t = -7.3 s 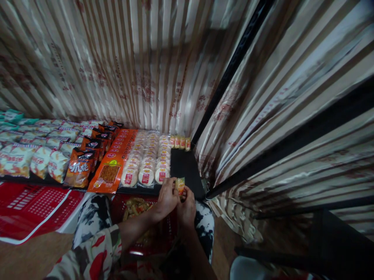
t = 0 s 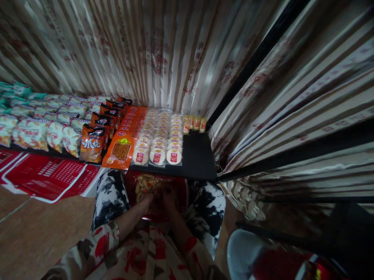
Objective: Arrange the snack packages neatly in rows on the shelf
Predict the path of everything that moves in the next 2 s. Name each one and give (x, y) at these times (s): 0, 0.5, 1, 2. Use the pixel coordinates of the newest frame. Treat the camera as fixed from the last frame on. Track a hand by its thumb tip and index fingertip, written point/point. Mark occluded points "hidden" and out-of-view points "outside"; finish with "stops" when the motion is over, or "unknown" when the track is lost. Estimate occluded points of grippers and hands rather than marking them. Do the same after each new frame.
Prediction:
small yellow snack packet with red label: hidden hidden (175, 186) (191, 170)
left hand: (160, 197)/(161, 193) (166, 198)/(167, 196) (169, 195)/(172, 195) (187, 174)/(188, 174)
right hand: (162, 189)/(163, 184) (166, 191)/(167, 186) (177, 193)/(178, 186) (196, 173)/(195, 170)

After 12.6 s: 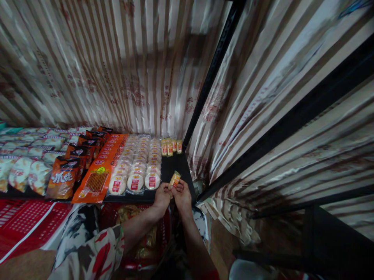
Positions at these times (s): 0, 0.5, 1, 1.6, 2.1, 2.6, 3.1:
small yellow snack packet with red label: (175, 180) (178, 173) (178, 163) (179, 151) (176, 148) stops
left hand: (174, 192)/(172, 187) (175, 181)/(177, 179) (177, 170)/(179, 170) (176, 158)/(175, 154) (170, 156)/(172, 152) (172, 156)/(172, 153) (173, 156)/(173, 154)
right hand: (172, 186)/(178, 181) (175, 177)/(179, 174) (177, 168)/(179, 164) (178, 158)/(181, 153) (177, 153)/(179, 147) stops

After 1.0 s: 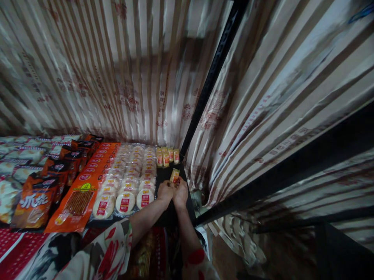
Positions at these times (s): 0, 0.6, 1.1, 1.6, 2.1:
small yellow snack packet with red label: (175, 177) (176, 162) (172, 158) stops
left hand: (173, 185)/(175, 184) (172, 170)/(171, 165) (166, 168)/(168, 163) (168, 167)/(168, 164) (169, 167)/(169, 164)
right hand: (173, 182)/(176, 176) (174, 169)/(178, 164) (173, 164)/(176, 157) stops

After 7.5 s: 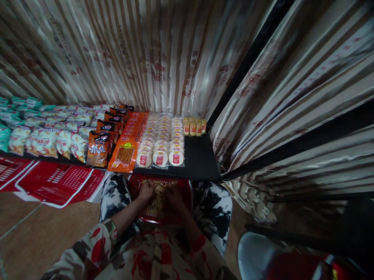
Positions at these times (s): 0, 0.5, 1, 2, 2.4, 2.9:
small yellow snack packet with red label: hidden hidden (174, 188) (188, 177) (189, 175) (193, 171)
right hand: (163, 190)/(162, 190) (172, 188)/(170, 185) (180, 183)/(181, 180) (194, 171)/(190, 168) (197, 170)/(194, 166) (196, 171)/(195, 167)

